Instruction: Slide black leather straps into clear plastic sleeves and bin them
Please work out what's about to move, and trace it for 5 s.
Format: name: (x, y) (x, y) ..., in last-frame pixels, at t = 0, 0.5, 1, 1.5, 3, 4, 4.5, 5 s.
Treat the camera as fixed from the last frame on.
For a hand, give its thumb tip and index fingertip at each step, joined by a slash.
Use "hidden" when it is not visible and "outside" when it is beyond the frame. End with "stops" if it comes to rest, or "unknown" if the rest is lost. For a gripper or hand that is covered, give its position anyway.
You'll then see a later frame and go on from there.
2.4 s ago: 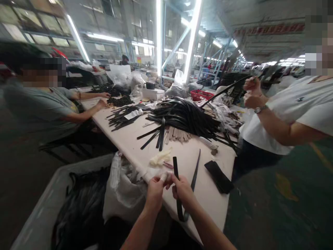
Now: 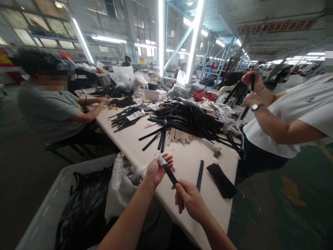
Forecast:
black leather strap: (188, 205) (186, 200) (184, 206) (185, 201) (168, 188) (167, 177) (135, 190) hidden
clear plastic sleeve: (159, 160) (158, 144) (153, 161) (156, 160) (155, 172) (172, 184) (139, 194) hidden
left hand: (162, 153)/(169, 156) (166, 149)/(169, 154) (165, 168)/(169, 173) (168, 170)/(172, 175) (159, 176)/(163, 176) (164, 161)/(166, 164) (127, 171)/(130, 170) (95, 162)/(90, 162)
right hand: (176, 183)/(174, 189) (177, 181)/(174, 186) (169, 187)/(168, 198) (169, 182)/(169, 192) (173, 194)/(173, 205) (137, 119)/(137, 124) (161, 220)/(159, 217) (130, 193)/(127, 191)

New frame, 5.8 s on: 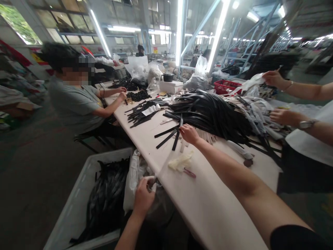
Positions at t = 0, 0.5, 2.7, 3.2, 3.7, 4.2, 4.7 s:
black leather strap: (195, 125) (298, 88) (243, 211) (246, 235) (241, 234) (243, 245) (241, 240)
clear plastic sleeve: hidden hidden (203, 154) (205, 177) (201, 172) (195, 166) (197, 166)
left hand: (153, 185)/(154, 177) (146, 174)/(145, 171) (183, 155)/(184, 149) (217, 177)/(213, 181) (213, 177)/(210, 176) (205, 166)/(204, 166) (207, 166)/(205, 167)
right hand: (180, 131)/(179, 132) (320, 70)/(295, 65) (223, 170)/(222, 176) (219, 186)/(216, 190) (221, 180)/(215, 183) (217, 189)/(210, 200) (217, 189)/(209, 198)

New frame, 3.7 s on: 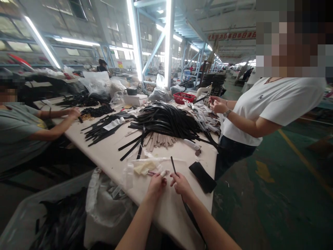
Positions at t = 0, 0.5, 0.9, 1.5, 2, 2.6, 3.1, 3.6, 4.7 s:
black leather strap: (187, 210) (188, 218) (188, 215) (188, 216) (190, 210) (174, 196) (174, 189) (167, 180) (168, 192)
clear plastic sleeve: (159, 172) (155, 169) (156, 168) (157, 168) (163, 170) (146, 159) (147, 162) (131, 163) (145, 168)
left hand: (168, 173)/(167, 174) (163, 166)/(163, 167) (164, 166)/(164, 167) (163, 166)/(163, 168) (169, 174)/(170, 180) (154, 167)/(156, 170) (157, 172)/(158, 175) (150, 173)/(150, 171) unknown
right hand: (172, 173)/(171, 178) (170, 182)/(167, 194) (171, 182)/(167, 193) (171, 180)/(167, 192) (168, 179)/(168, 191) (155, 173)/(154, 182) (158, 177)/(158, 184) (164, 179)/(163, 182) (162, 187)/(164, 196)

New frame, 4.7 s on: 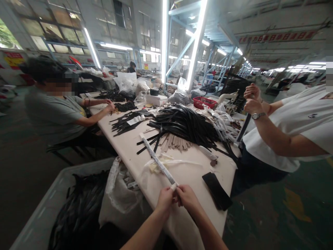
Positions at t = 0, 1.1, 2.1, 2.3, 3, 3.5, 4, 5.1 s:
black leather strap: (180, 194) (177, 201) (169, 190) (173, 193) (164, 183) (113, 196) hidden hidden
clear plastic sleeve: (160, 165) (163, 177) (169, 193) (173, 201) (166, 192) (115, 199) hidden hidden
clear plastic sleeve: hidden hidden hidden hidden hidden (145, 177) (145, 177) (152, 149)
right hand: (175, 188)/(175, 197) (177, 202)/(176, 210) (158, 128)/(155, 135) (155, 130)/(152, 137) (164, 127)/(163, 125) (130, 223)/(128, 219) (145, 191)/(143, 188) (170, 160)/(168, 165)

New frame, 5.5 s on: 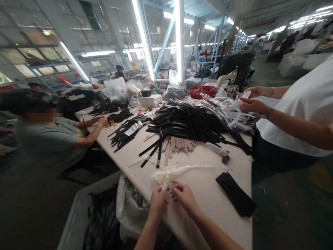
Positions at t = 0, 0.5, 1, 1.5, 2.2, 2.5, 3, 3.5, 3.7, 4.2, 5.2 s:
black leather strap: hidden hidden hidden (168, 139) (150, 130) hidden outside outside outside outside outside
clear plastic sleeve: (164, 186) (165, 189) (158, 183) (151, 179) (154, 179) (159, 180) (168, 188) (169, 179) (170, 179) (170, 180) (161, 178)
left hand: (167, 188)/(168, 191) (168, 186)/(169, 190) (163, 190)/(164, 189) (156, 189)/(159, 192) (155, 191)/(157, 189) (157, 191)/(158, 191) (171, 192)/(174, 192) (175, 185)/(176, 186) (175, 182)/(177, 185) (177, 182)/(178, 182) (169, 184)/(171, 183)
right hand: (173, 189)/(172, 192) (172, 197)/(172, 199) (168, 186)/(166, 190) (157, 165)/(154, 165) (132, 117)/(133, 113) unknown

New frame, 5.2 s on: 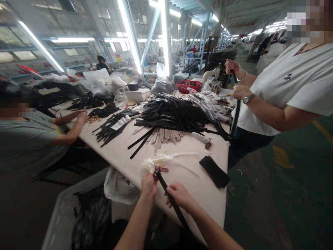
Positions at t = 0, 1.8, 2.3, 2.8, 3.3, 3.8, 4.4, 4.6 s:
black leather strap: (181, 218) (167, 179) (175, 186) (173, 185) (167, 196) (159, 193) (158, 189) (152, 178)
clear plastic sleeve: (150, 165) (137, 152) (149, 164) (154, 164) (157, 184) (163, 195) (168, 191) (160, 183)
left hand: (157, 168)/(159, 168) (158, 168)/(158, 166) (161, 171)/(164, 170) (168, 177)/(169, 174) (136, 153)/(139, 152) (145, 153)/(148, 151) (155, 161)/(158, 163) (139, 160)/(143, 160)
right hand: (165, 184)/(165, 193) (164, 180)/(162, 184) (168, 178)/(168, 187) (168, 181)/(171, 191) (180, 209)/(181, 219) (131, 136)/(133, 141) (133, 124)/(131, 131) (165, 178)/(166, 169)

